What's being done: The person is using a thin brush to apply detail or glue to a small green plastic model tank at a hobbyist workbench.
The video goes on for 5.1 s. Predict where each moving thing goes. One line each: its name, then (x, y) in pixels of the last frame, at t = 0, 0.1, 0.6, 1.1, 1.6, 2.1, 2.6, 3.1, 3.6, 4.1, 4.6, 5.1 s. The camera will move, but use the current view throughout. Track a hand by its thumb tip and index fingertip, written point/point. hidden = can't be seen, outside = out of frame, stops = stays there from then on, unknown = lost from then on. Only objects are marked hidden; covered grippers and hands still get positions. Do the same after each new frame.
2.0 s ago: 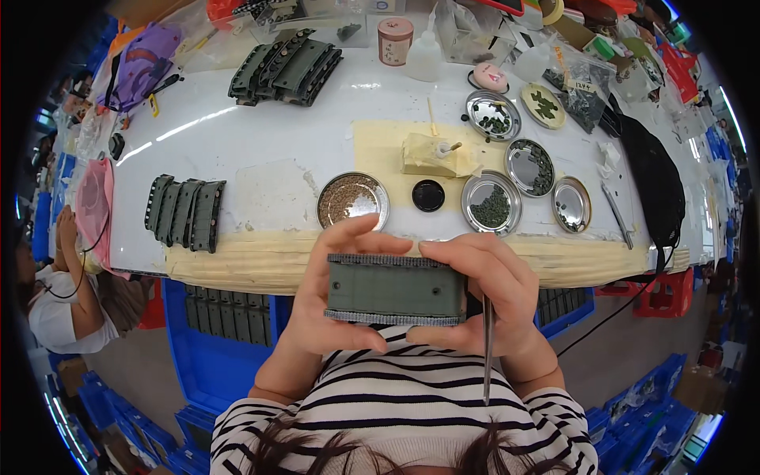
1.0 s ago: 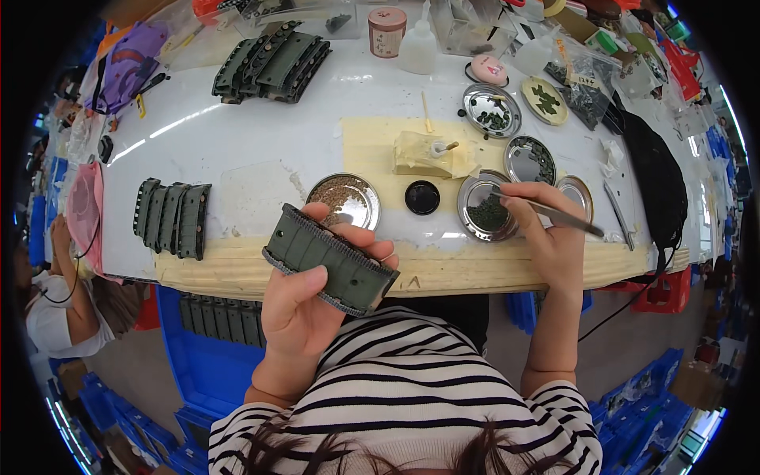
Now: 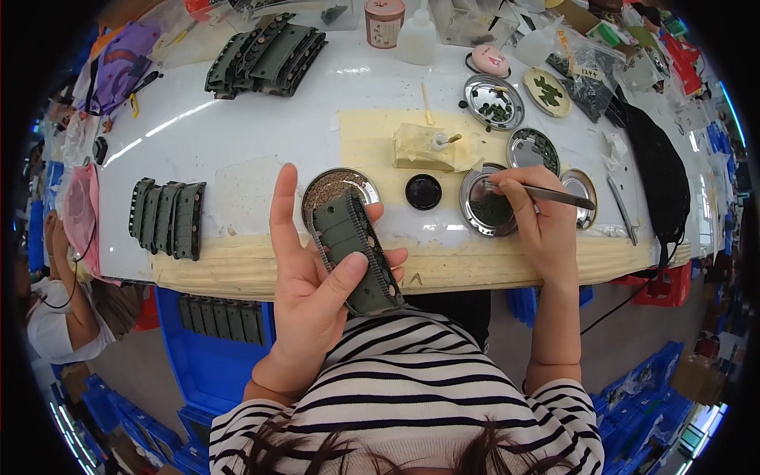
green model tank chassis: (355, 253) (360, 262) (410, 285) (403, 268) (394, 256) (391, 253) (389, 253) (371, 249) (402, 272) (401, 272) (402, 269) (357, 245)
metal tweezers: (540, 194) (551, 197) (498, 227) (500, 269) (493, 268) (491, 262) (488, 267) (518, 221) (494, 271) (486, 277) (484, 280) (518, 220)
left hand: (359, 256)/(320, 179) (360, 258)/(351, 203) (380, 236)/(415, 273) (371, 239)/(399, 270) (374, 248)/(404, 261) (374, 249)/(407, 257) (374, 249)/(407, 254) (372, 252)/(333, 179) (373, 242)/(403, 267) (368, 239)/(399, 264) (370, 239)/(401, 262) (372, 263)/(321, 175)
right hand: (509, 183)/(502, 177) (513, 184)/(505, 182) (452, 243)/(429, 245) (456, 265)/(431, 249) (447, 268)/(420, 252) (449, 257)/(422, 252) (440, 262)/(417, 250) (500, 205)/(462, 204) (453, 270)/(425, 255) (442, 279)/(417, 257) (435, 279)/(412, 258) (488, 199)/(463, 199)

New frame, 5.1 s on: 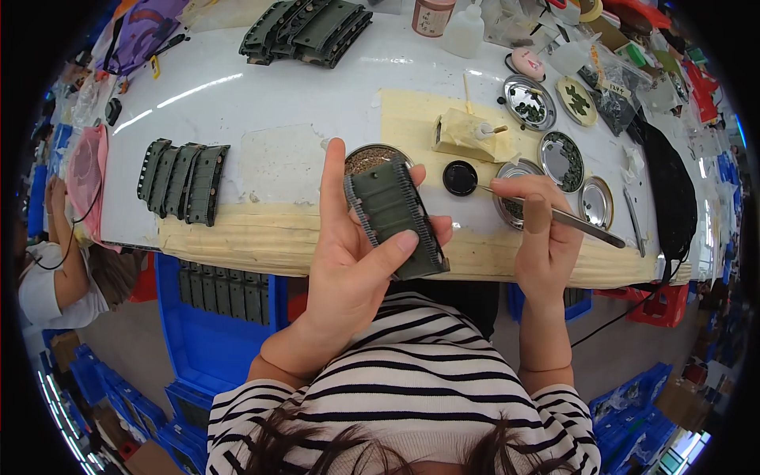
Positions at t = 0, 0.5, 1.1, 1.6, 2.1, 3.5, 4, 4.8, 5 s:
green model tank chassis: (395, 221) (365, 219) (362, 218) (372, 216) (374, 218) (380, 221) (391, 227) stops
metal tweezers: (552, 214) (528, 202) (524, 202) (527, 267) (526, 264) (511, 292) (510, 310) (507, 313) (502, 312)
left hand: (412, 241)/(362, 147) (370, 216)/(367, 164) (359, 205)/(366, 170) (369, 204)/(375, 173) (373, 204)/(378, 174) (376, 210)/(381, 176) (378, 216)/(396, 181) stops
right hand: (527, 191)/(502, 188) (490, 182)/(482, 178) (486, 182)/(481, 178) (488, 259)/(461, 241) (477, 255)/(458, 236) (469, 270)/(456, 250) (467, 295)/(458, 264) (461, 319)/(465, 271) (457, 315)/(461, 267)

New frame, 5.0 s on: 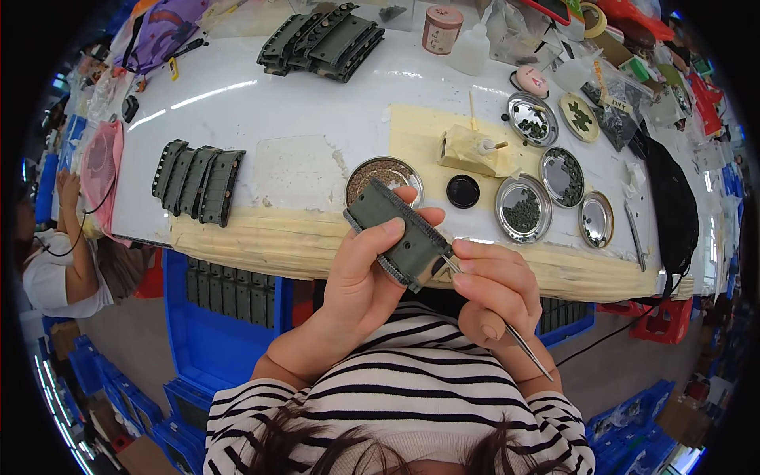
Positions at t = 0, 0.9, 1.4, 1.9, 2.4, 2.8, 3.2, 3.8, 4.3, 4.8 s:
green model tank chassis: (398, 234) (398, 235) (395, 217) (392, 191) (327, 190) (307, 194) (307, 192) (309, 200) (319, 203) (402, 246)
metal tweezers: (498, 317) (498, 318) (525, 318) (503, 327) (503, 237) (448, 208) (436, 203) (439, 204) (467, 205) (482, 211)
left hand: (388, 223)/(405, 190) (390, 224)/(407, 191) (316, 180)/(395, 160) (330, 165)/(409, 167) (283, 179)/(313, 138) (299, 186)/(304, 154) (298, 185)/(280, 151) (289, 186)/(312, 180) (306, 190)/(328, 189) (374, 207)/(396, 241)
right hand: (455, 319)/(459, 273) (467, 321)/(463, 274) (503, 329)/(486, 290) (447, 346)/(454, 290) (459, 227)/(450, 215) (406, 204)/(407, 193) (393, 198)/(397, 188) (398, 201)/(401, 191) (418, 196)/(412, 193) (454, 202)/(424, 215)

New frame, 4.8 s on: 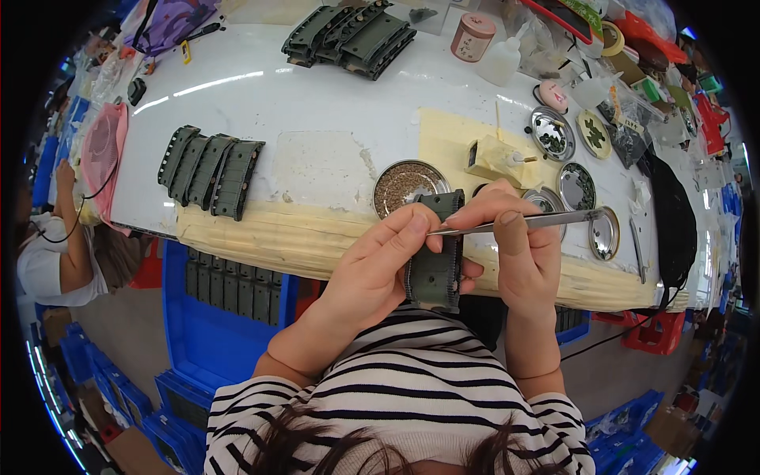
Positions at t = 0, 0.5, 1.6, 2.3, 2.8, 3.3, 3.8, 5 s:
green model tank chassis: (435, 252) (439, 240) (439, 244) (408, 220) (398, 227) (410, 221) stops
metal tweezers: (518, 223) (487, 319) (491, 314) (545, 223) (553, 234) (534, 301) (533, 299) (526, 296)
left hand: (409, 211)/(428, 246) (422, 211)/(442, 239) (423, 217)/(447, 245) (399, 228)/(405, 167) (383, 208)/(389, 173) (395, 206)/(408, 174) (397, 207)/(408, 172) (400, 206)/(394, 172)
right hand: (494, 214)/(461, 223) (447, 289)/(450, 261) (449, 290)/(454, 260) (515, 203)/(506, 200) (523, 208)/(514, 201) (500, 297)/(476, 271) (499, 292)/(475, 271) (493, 282)/(474, 266)

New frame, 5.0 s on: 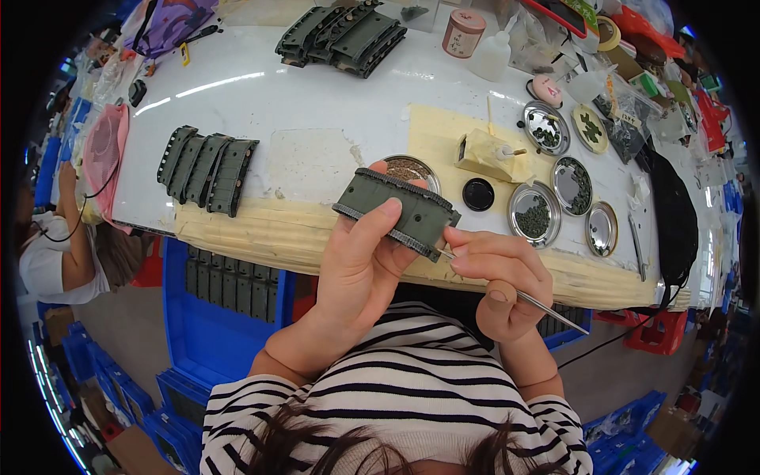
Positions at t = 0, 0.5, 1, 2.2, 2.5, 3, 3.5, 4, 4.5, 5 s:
green model tank chassis: (397, 213) (403, 214) (408, 216) (441, 222) (443, 211) (445, 200) (449, 201) (441, 201) (439, 205) (436, 198)
metal tweezers: (514, 290) (510, 312) (506, 326) (521, 376) (526, 367) (527, 336) (538, 321) (523, 314) (521, 312) (579, 325)
left hand: (386, 200)/(383, 167) (388, 203)/(395, 162) (393, 208)/(395, 159) (375, 183)/(455, 201) (376, 174)/(457, 192) (379, 161)/(454, 180) (382, 158)/(456, 179) (380, 155)/(436, 177) (371, 163)/(436, 177) (360, 161)/(425, 165)
right hand: (480, 276)/(460, 259) (468, 299)/(460, 273) (466, 313)/(459, 282) (462, 390)/(485, 334) (467, 371)/(487, 316) (473, 355)/(487, 288) (475, 325)/(497, 274) (462, 299)/(483, 256) (461, 292)/(484, 249) (520, 319)/(534, 261)

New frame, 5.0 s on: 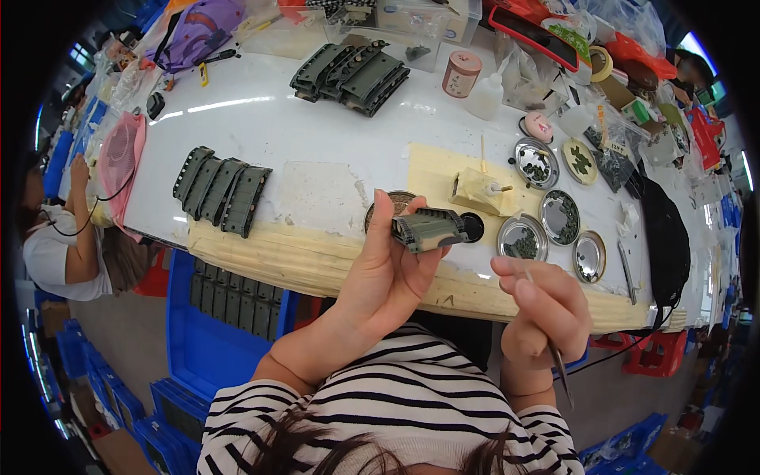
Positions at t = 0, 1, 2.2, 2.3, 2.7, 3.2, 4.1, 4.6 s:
green model tank chassis: (429, 229) (444, 268) (444, 269) (443, 269) (444, 269) (444, 269) (426, 262) (422, 254)
metal tweezers: (550, 338) (530, 282) (550, 280) (549, 280) (547, 279) (546, 277) (603, 238) (558, 190)
left hand: (362, 195)/(420, 200) (439, 295)/(444, 259) (437, 293)/(444, 252) (436, 294)/(442, 253) unknown
right hand: (495, 334)/(509, 284) (470, 283)/(515, 270) (510, 276)/(497, 254) (508, 276)/(496, 254) (506, 274)/(494, 252) (504, 268)/(493, 252) (583, 220)/(572, 221) (552, 206)/(558, 206)

